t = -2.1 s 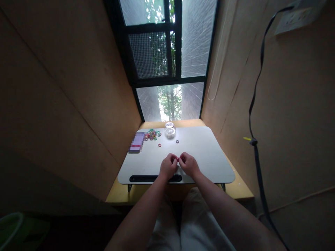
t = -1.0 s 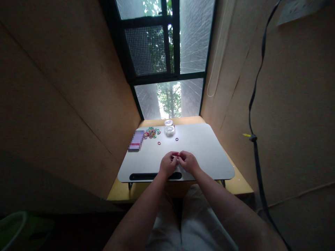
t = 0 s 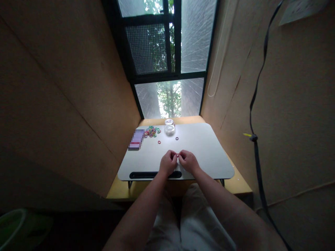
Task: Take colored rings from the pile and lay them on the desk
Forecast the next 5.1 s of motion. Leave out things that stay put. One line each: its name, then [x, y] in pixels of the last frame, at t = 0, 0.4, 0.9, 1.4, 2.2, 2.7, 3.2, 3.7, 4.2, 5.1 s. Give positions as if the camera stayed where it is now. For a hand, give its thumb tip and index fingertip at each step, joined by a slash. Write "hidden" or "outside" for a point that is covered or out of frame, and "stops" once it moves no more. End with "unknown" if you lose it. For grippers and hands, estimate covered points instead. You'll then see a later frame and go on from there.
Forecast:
red ring: [177, 155] [178, 155] [178, 155] [178, 154] [182, 146] [187, 137] [190, 139] [192, 140] [193, 138] [191, 136]
left hand: [176, 155]/[176, 156] [177, 156]/[176, 156] [177, 155]/[176, 157] [177, 154]/[176, 154] [177, 153]/[175, 150] [177, 154]/[176, 153] [178, 155]/[178, 154] [179, 156]/[178, 155] [178, 156]/[178, 153] [163, 139]/[157, 136]
right hand: [180, 155]/[179, 159] [179, 156]/[179, 157] [180, 155]/[180, 157] [180, 155]/[179, 157] [185, 146]/[184, 148] [190, 136]/[191, 138] [183, 146]/[186, 137] [183, 145]/[188, 136] [185, 145]/[188, 135] [191, 143]/[191, 137]

